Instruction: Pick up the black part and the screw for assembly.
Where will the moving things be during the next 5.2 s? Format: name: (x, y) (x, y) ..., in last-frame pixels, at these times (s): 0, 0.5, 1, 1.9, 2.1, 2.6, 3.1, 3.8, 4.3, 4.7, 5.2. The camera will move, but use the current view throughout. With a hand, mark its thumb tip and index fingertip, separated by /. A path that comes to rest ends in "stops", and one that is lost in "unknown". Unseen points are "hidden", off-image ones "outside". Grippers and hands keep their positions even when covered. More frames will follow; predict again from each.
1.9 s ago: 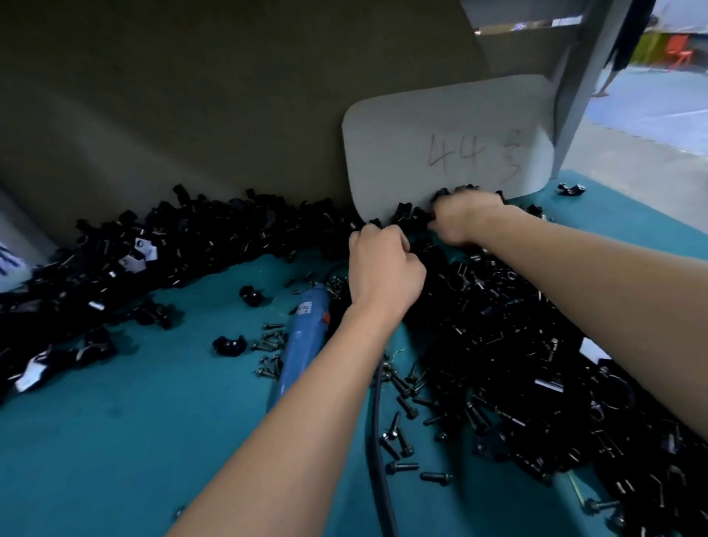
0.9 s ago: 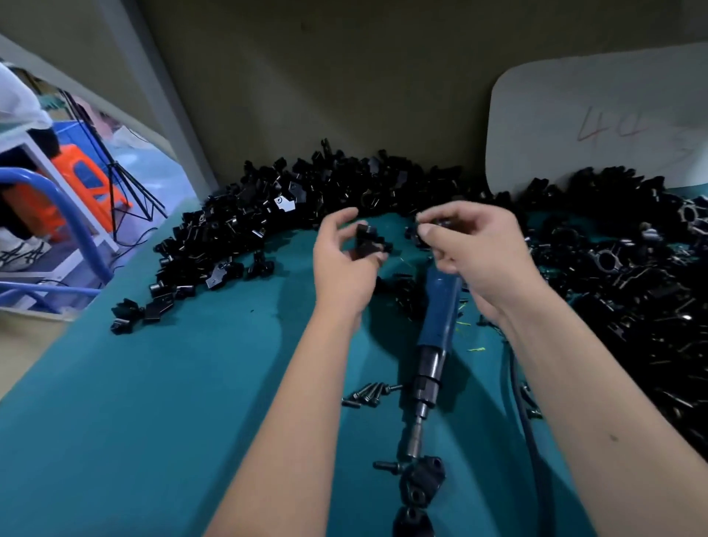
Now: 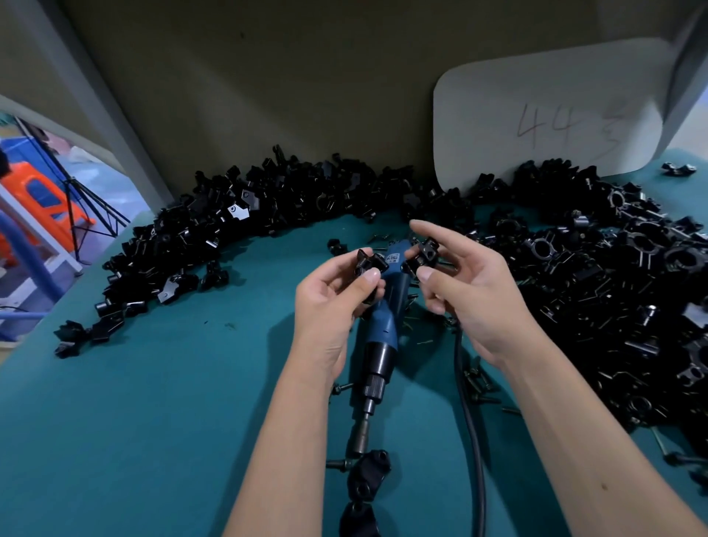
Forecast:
black clamp half: (370, 266) (387, 268) (361, 276) (365, 274) (367, 268) (379, 269) (381, 268) (388, 273) (393, 276) (393, 278) (371, 279)
black curved clamp cap: (424, 256) (400, 263) (372, 278) (378, 268) (383, 264) (396, 264) (397, 264) (403, 271) (404, 279) (404, 282) (386, 273)
dark metal screw: hidden hidden hidden hidden hidden hidden hidden (455, 279) (409, 266) (398, 263) (379, 256)
left hand: (378, 276)/(373, 254) (395, 285)/(393, 253) (370, 274)/(380, 265) (366, 269)/(371, 261) (366, 260)/(372, 258) (377, 259)/(384, 257) (381, 259)/(387, 258) (392, 266)/(392, 262) (396, 276)/(396, 263) (396, 279)/(396, 266) (364, 265)/(380, 268)
right hand: (420, 273)/(414, 225) (406, 273)/(401, 247) (381, 273)/(367, 254) (386, 279)/(381, 249) (433, 291)/(415, 273) (504, 306)/(492, 311) (509, 332)/(498, 325) (464, 272)/(454, 281) (412, 254)/(417, 269) (404, 255)/(414, 278) (417, 258)/(414, 248)

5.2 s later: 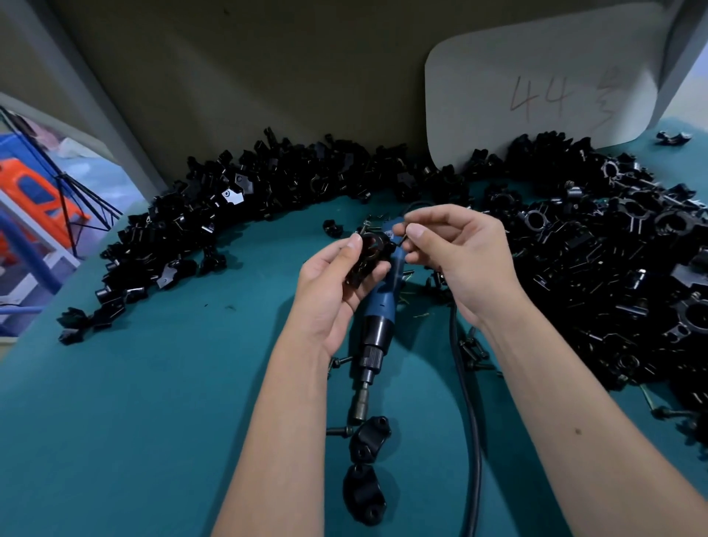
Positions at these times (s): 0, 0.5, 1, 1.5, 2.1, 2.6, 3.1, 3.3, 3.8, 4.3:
black clamp half: (366, 255) (369, 254) (369, 251) (374, 252) (378, 246) (379, 250) (383, 244) (388, 245) (386, 256) (378, 249)
black curved clamp cap: (381, 248) (385, 249) (383, 246) (388, 248) (394, 239) (393, 244) (393, 244) (398, 245) (399, 253) (387, 247)
dark metal screw: (402, 238) (397, 240) (393, 237) (394, 235) (409, 230) (399, 224) (386, 232) (393, 234) (389, 237) (385, 240)
left hand: (358, 241)/(375, 243) (361, 241)/(378, 243) (365, 241)/(378, 238) (371, 246)/(371, 246) (376, 240)/(372, 239) (377, 243)/(374, 246) (397, 253)/(386, 240) (406, 255)/(395, 238) (408, 266)/(399, 243) (392, 262)/(386, 238)
right hand: (410, 231)/(407, 221) (404, 233)/(403, 226) (394, 236)/(392, 223) (394, 230)/(400, 237) (406, 215)/(390, 219) (401, 223)/(392, 232) (394, 229)/(397, 232) (396, 217)/(418, 249) (403, 223)/(417, 262) (395, 234)/(409, 264)

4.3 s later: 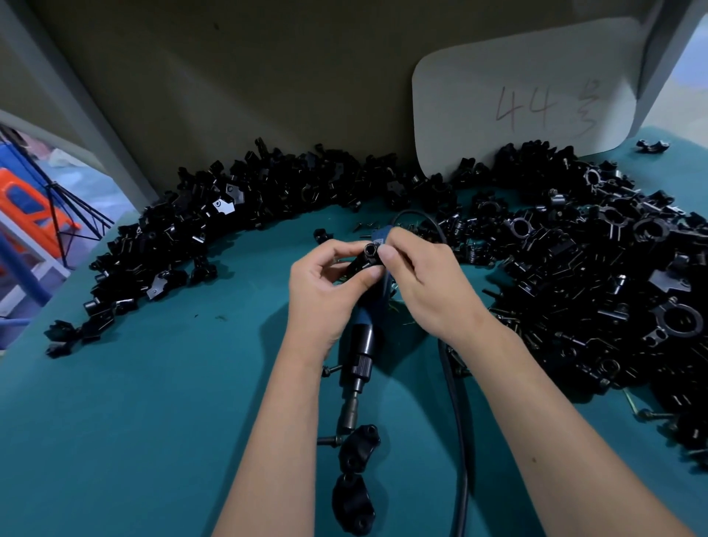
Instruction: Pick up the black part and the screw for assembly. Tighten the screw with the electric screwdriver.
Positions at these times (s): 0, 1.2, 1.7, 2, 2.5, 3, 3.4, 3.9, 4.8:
blue electric screwdriver: (362, 324) (362, 324) (362, 324) (360, 316) (434, 254) (512, 230) (515, 227) stops
black clamp half: (366, 258) (361, 256) (349, 261) (314, 280) (315, 282) (356, 320) (365, 327) (364, 324) (366, 321)
black curved clamp cap: (375, 256) (373, 259) (362, 256) (323, 272) (325, 277) (365, 318) (373, 325) (372, 323) (374, 319)
left hand: (380, 270)/(374, 247) (367, 269)/(357, 258) (347, 254)/(348, 253) (316, 243)/(319, 261) (318, 261)/(315, 280) (368, 303)/(358, 310) (379, 310)/(372, 318) stops
right hand: (382, 243)/(396, 273) (386, 242)/(390, 266) (398, 218)/(419, 276) (344, 289)/(399, 272) (432, 202)/(430, 215) (519, 169)/(512, 198) (503, 190)/(508, 206) (504, 192)/(510, 209) (505, 187)/(512, 203)

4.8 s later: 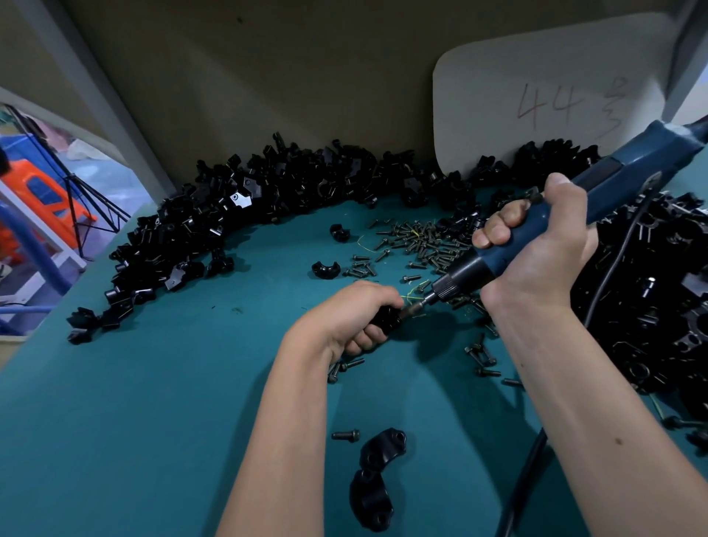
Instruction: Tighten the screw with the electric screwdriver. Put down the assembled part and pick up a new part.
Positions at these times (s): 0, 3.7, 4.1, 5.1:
blue electric screwdriver: (548, 219) (543, 212) (426, 276) (398, 306)
black clamp half: (384, 318) (325, 271) (323, 272) hidden
black curved clamp cap: (392, 316) (337, 264) (334, 264) hidden
left hand: (398, 304)/(390, 311) (324, 252)/(330, 269) (322, 259)/(327, 269) (568, 183)/(555, 213)
right hand: (534, 184)/(540, 201) (575, 146)/(556, 180) (413, 252)/(425, 249) (575, 203)/(586, 210)

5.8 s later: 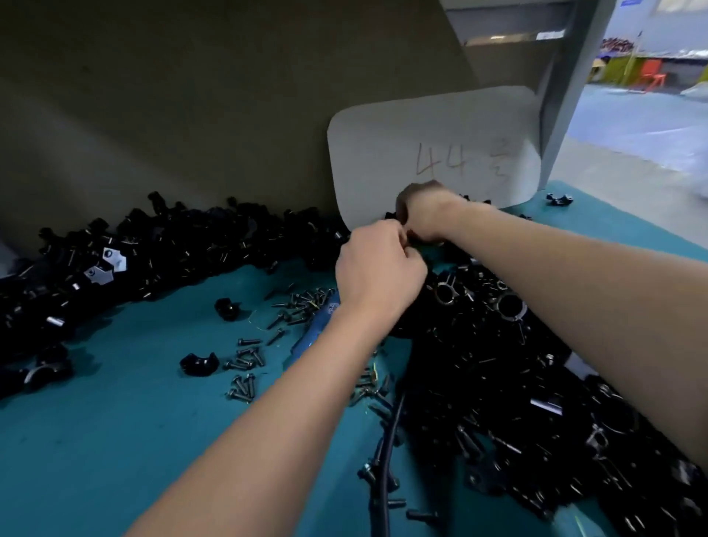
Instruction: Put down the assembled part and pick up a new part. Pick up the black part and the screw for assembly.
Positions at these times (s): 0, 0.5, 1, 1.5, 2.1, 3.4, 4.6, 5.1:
black clamp half: hidden hidden hidden (257, 330) (252, 336) (264, 338) (250, 334) (278, 331)
black curved clamp cap: hidden hidden (348, 212) (327, 306) (316, 330) (280, 324) (267, 332) (295, 331)
left hand: (401, 250)/(405, 253) (301, 258)/(289, 233) (272, 272)/(274, 257) (248, 342)/(241, 328) (275, 343)/(254, 325) (257, 337)/(262, 329) (250, 343)/(254, 326) (282, 339)/(281, 325)
right hand: (404, 231)/(406, 226) (401, 249)/(392, 237) (363, 203)/(355, 216) (316, 306)/(294, 288) (297, 329)/(299, 272) (272, 339)/(261, 298) (283, 342)/(274, 311) (308, 343)/(298, 308)

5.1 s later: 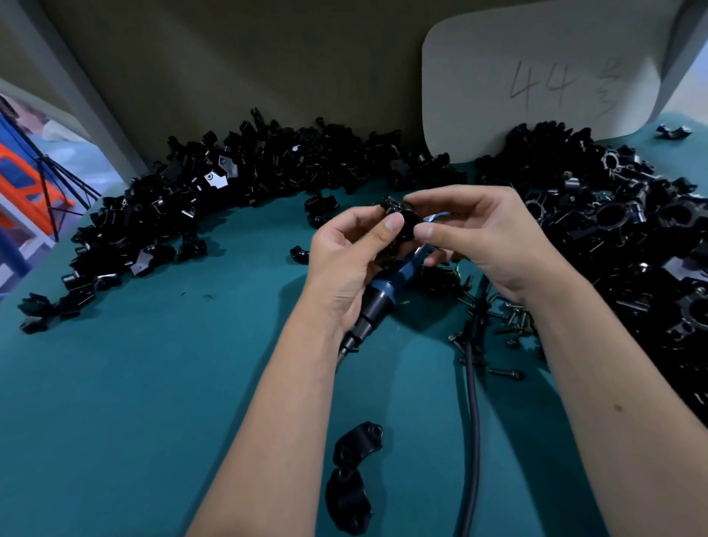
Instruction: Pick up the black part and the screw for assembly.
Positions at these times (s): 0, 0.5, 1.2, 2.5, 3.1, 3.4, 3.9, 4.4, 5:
black clamp half: (393, 219) (388, 218) (360, 228) (398, 230) (357, 230) (353, 229) (343, 228) (372, 227) (378, 227)
black curved clamp cap: (407, 220) (404, 217) (375, 219) (410, 236) (368, 220) (367, 221) (356, 219) (385, 225) (392, 225)
dark metal screw: hidden hidden (441, 237) (401, 217) (353, 202) (352, 208) (336, 207) (370, 210) (377, 210)
left hand: (400, 223)/(393, 216) (393, 216)/(386, 213) (364, 218)/(358, 218) (406, 242)/(399, 225) (358, 219)/(355, 221) (374, 233)/(356, 223) (367, 227)/(346, 222) (394, 243)/(375, 230) (402, 247)/(381, 230)
right hand: (418, 232)/(410, 202) (422, 219)/(416, 201) (449, 240)/(440, 234) (408, 215)/(417, 227) (417, 278)/(434, 261) (430, 271)/(436, 255) (424, 274)/(424, 262) (399, 228)/(397, 225) (408, 226)/(410, 231)

